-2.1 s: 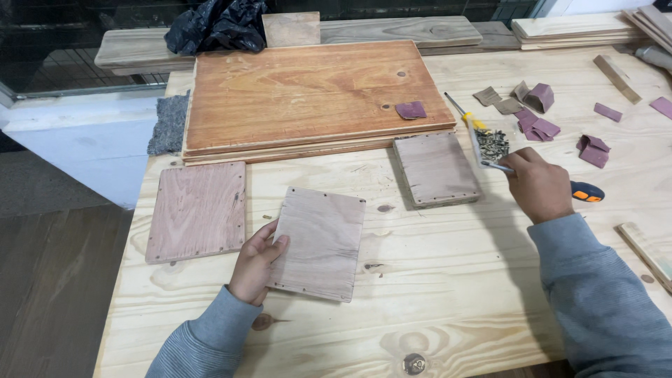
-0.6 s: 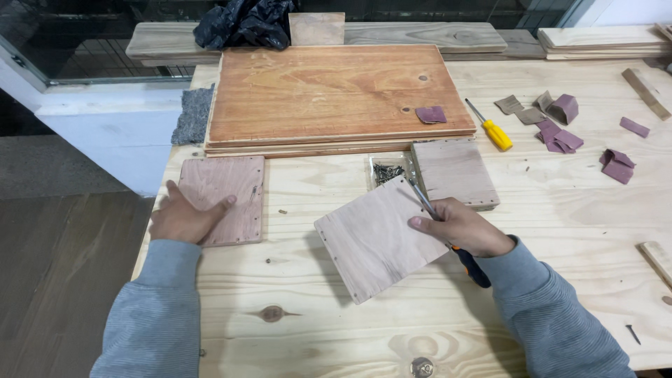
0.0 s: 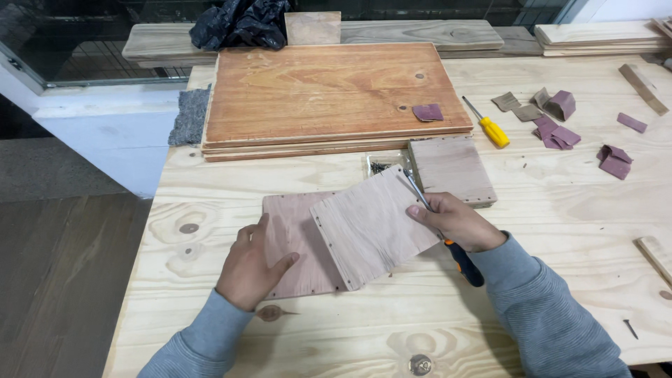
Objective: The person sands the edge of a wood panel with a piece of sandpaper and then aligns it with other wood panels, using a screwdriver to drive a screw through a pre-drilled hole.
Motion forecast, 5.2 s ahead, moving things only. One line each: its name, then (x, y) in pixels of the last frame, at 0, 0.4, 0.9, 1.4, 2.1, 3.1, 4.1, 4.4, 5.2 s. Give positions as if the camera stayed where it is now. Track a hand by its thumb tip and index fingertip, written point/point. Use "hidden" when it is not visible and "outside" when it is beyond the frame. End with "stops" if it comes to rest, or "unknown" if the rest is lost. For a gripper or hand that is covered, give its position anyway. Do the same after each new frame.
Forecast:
pale plywood panel: (375, 227) (348, 259) (351, 235) (354, 200) (341, 184) (329, 198) (320, 179) stops
reddish plywood panel: (299, 246) (293, 233) (284, 236) (290, 242) (347, 256) (348, 258) (340, 241) stops
navy and orange screwdriver: (447, 240) (421, 274) (420, 266) (412, 229) (392, 211) (378, 215) (353, 219) stops
left hand: (294, 256)/(261, 219) (286, 316)/(266, 256) (284, 294)/(275, 267) (300, 260)/(293, 246) (334, 279)/(301, 231) (323, 282)/(313, 243) (320, 256)/(300, 225) (321, 256)/(306, 231) (321, 258)/(302, 231)
right hand: (410, 207)/(412, 219) (380, 241)/(387, 254) (386, 222)/(383, 232) (399, 179)/(404, 199) (397, 172)/(386, 178) (378, 212)/(362, 188) (374, 206)/(363, 177) (373, 210)/(362, 178) (374, 201)/(357, 175)

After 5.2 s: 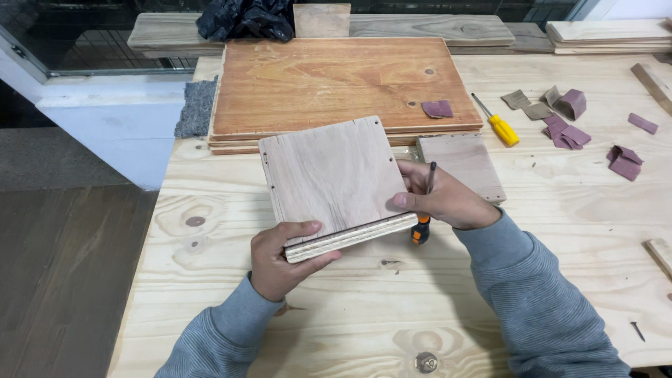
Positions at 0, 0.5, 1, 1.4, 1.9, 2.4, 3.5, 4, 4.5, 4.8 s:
pale plywood panel: (332, 178) (323, 174) (289, 158) (286, 156) (279, 158) (280, 156) (281, 157) (279, 154) (277, 151) (272, 151)
reddish plywood panel: (351, 237) (344, 226) (325, 207) (322, 206) (317, 203) (317, 199) (337, 176) (336, 182) (333, 180) (328, 180)
navy and orange screwdriver: (423, 215) (445, 129) (422, 165) (403, 196) (407, 329) stops
left hand: (334, 254)/(315, 227) (328, 244)/(307, 217) (307, 206)/(280, 188) (303, 200)/(276, 185) (301, 198)/(274, 186) (304, 194)/(268, 177) (301, 207)/(277, 187) (294, 208)/(276, 191) (295, 206)/(278, 192) (290, 204)/(273, 189)
right hand: (389, 198)/(371, 172) (424, 144)/(434, 137) (416, 158)/(414, 128) (376, 180)/(373, 171) (383, 184)/(381, 181) (371, 169)/(367, 157) (279, 225)/(291, 211) (277, 222)/(290, 225) (278, 224)/(291, 226) (281, 214)/(285, 218)

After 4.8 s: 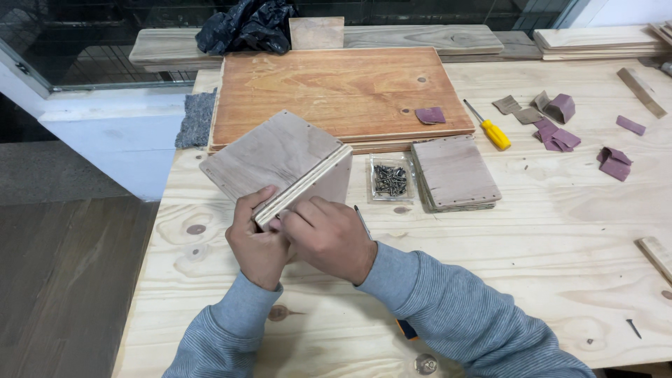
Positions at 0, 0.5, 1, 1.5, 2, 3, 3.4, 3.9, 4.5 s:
pale plywood panel: (271, 158) (255, 151) (247, 133) (235, 133) stops
reddish plywood panel: (326, 185) (312, 184) (306, 161) (297, 160) stops
navy and orange screwdriver: (403, 327) (403, 327) (403, 248) (401, 186) (376, 159) (366, 164) (361, 160) (357, 171) (367, 173)
small dark screw: (278, 216) (284, 200) (280, 165) (265, 161) (267, 160) (260, 159) (255, 159) (256, 159) (264, 161)
left hand: (289, 209)/(273, 195) (297, 189)/(270, 179) (291, 155)/(267, 150) (277, 152)/(253, 148) (277, 153)/(254, 148) (273, 153)/(246, 149) (269, 153)/(242, 150) (269, 152)/(243, 149) (276, 153)/(249, 150)
right hand: (280, 217)/(284, 221) (321, 232)/(332, 209) (420, 269)/(419, 260) (433, 191)/(454, 162) (414, 170)/(453, 154) (400, 177)/(433, 160) (411, 172)/(436, 143) (399, 189)/(408, 158) (405, 193)/(419, 166)

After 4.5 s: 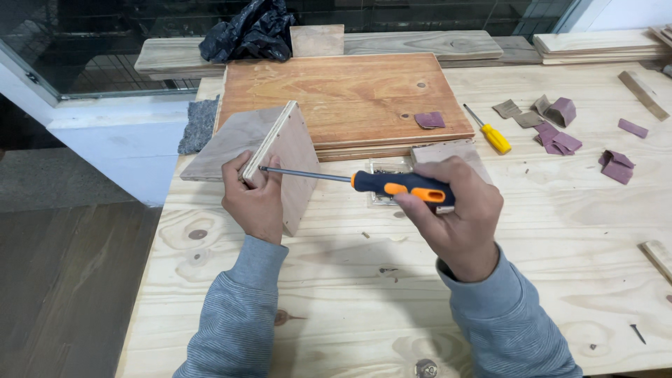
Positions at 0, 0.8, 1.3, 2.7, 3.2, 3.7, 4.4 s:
pale plywood panel: (232, 141) (225, 143) (223, 142) (222, 138) (223, 136) (222, 136) (218, 146)
reddish plywood panel: (294, 165) (289, 164) (289, 165) (289, 165) (291, 165) (291, 165) (282, 178)
navy and orange screwdriver: (356, 181) (341, 181) (350, 174) (348, 178) (343, 189) (339, 189) (404, 211)
small dark screw: (261, 168) (252, 165) (255, 168) (255, 168) (255, 168) (252, 168) (248, 184)
left hand: (274, 160)/(247, 157) (267, 159)/(240, 156) (270, 160)/(243, 156) (271, 164)/(245, 158) (271, 163)/(245, 157) (270, 163)/(243, 157) (265, 177)/(240, 169)
right hand: (397, 200)/(411, 172) (390, 202)/(390, 180) (403, 188)/(406, 160) (402, 198)/(409, 160) (388, 220)/(400, 179) (379, 217)/(393, 180) (453, 224)/(458, 225)

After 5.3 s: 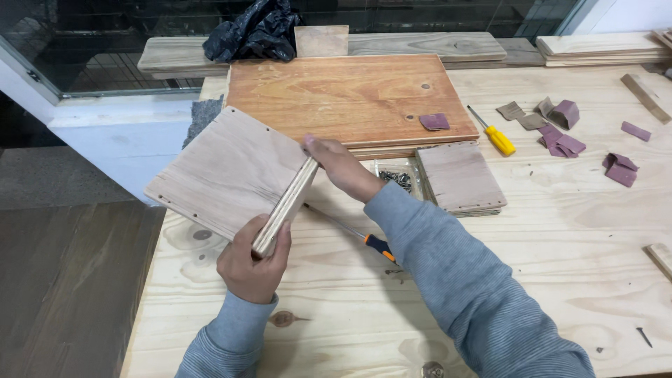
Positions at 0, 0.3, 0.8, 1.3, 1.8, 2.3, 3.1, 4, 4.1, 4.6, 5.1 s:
pale plywood panel: (228, 173) (212, 168) (209, 165) (206, 163) (199, 172) (202, 174) stops
reddish plywood panel: (291, 205) (281, 201) (278, 202) (271, 199) (269, 198) (274, 199) stops
small dark screw: hidden hidden (244, 225) (234, 220) (227, 206) (237, 211) (238, 213) (244, 216) (240, 216) (246, 217) (238, 215)
small dark screw: hidden hidden hidden hidden hidden hidden (284, 145) (276, 152) stops
left hand: (283, 225)/(265, 220) (268, 216)/(246, 209) (260, 209)/(242, 205) (256, 202)/(235, 199) (239, 197)/(220, 194) (249, 204)/(227, 197) (256, 206)/(228, 197) (261, 210)/(236, 201) (259, 210)/(233, 201) (264, 215)/(238, 205) (255, 211)/(227, 202)
right hand: (307, 135)/(290, 144) (280, 125)/(268, 132) (275, 128)/(260, 129) (299, 117)/(280, 134) (397, 174)/(394, 169) (395, 180)/(389, 176) (294, 147)/(288, 140) (273, 151)/(279, 150) (274, 154)/(279, 152) (279, 150)/(285, 166) (387, 180)/(387, 178)

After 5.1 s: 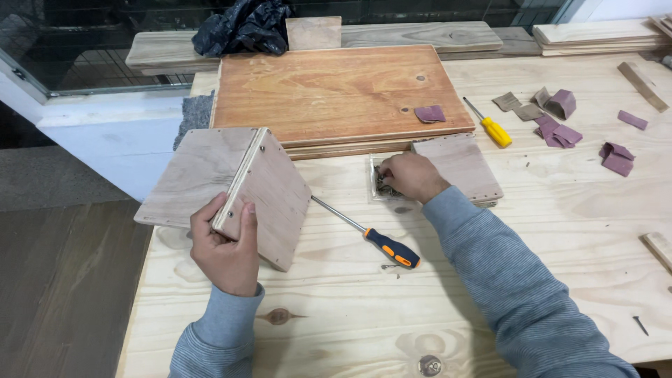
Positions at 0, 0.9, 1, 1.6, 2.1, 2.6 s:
right hand: (383, 175)/(383, 172) (291, 170)/(285, 159) (266, 174)/(261, 166) (251, 174)/(251, 170) (261, 170)/(266, 186) (408, 262)/(407, 236)

